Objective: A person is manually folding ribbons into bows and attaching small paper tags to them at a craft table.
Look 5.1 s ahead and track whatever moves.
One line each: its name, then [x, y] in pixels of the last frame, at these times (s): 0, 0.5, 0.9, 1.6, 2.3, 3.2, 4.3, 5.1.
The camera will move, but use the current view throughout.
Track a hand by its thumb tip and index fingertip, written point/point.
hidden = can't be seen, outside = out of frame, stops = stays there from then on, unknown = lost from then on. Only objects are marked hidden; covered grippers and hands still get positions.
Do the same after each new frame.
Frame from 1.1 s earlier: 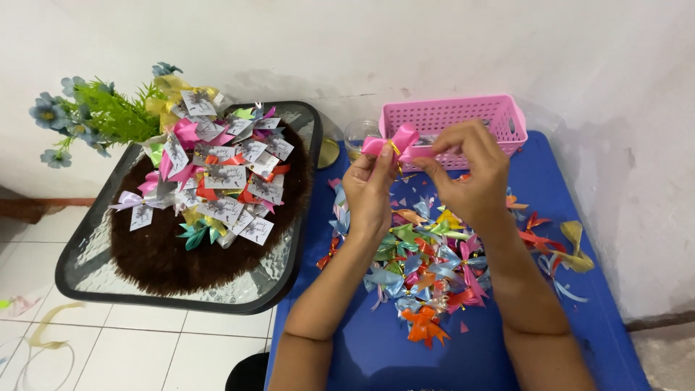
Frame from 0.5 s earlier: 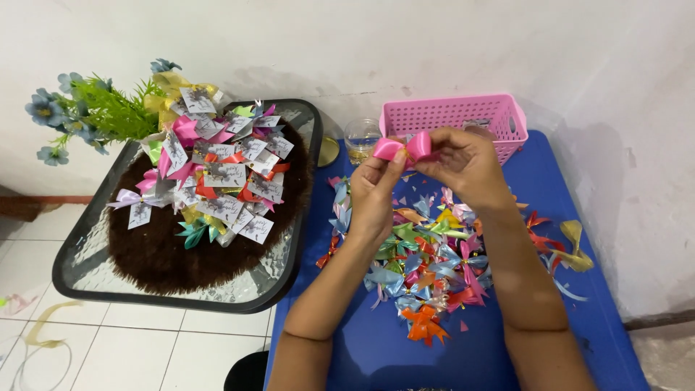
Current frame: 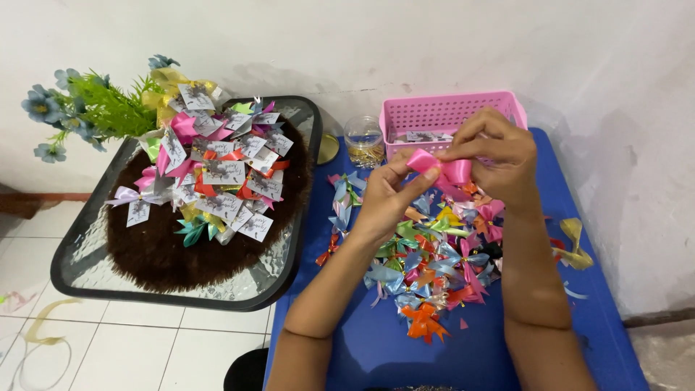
pink satin ribbon bow: [440, 167] [443, 166] [438, 166] [440, 168] [441, 171] [401, 149] [407, 146] [414, 162]
left hand: [439, 174]/[442, 167] [440, 173]/[440, 167] [432, 170]/[429, 178] [439, 170]/[437, 159] [433, 173]/[430, 178] [401, 149]/[396, 142] [412, 150]/[406, 149] [437, 160]/[431, 159]
right hand: [444, 150]/[444, 157] [436, 155]/[443, 145] [435, 165]/[436, 149] [435, 140]/[436, 141] [442, 155]/[442, 154] [394, 162]/[423, 143] [454, 143]/[434, 148] [435, 153]/[429, 160]

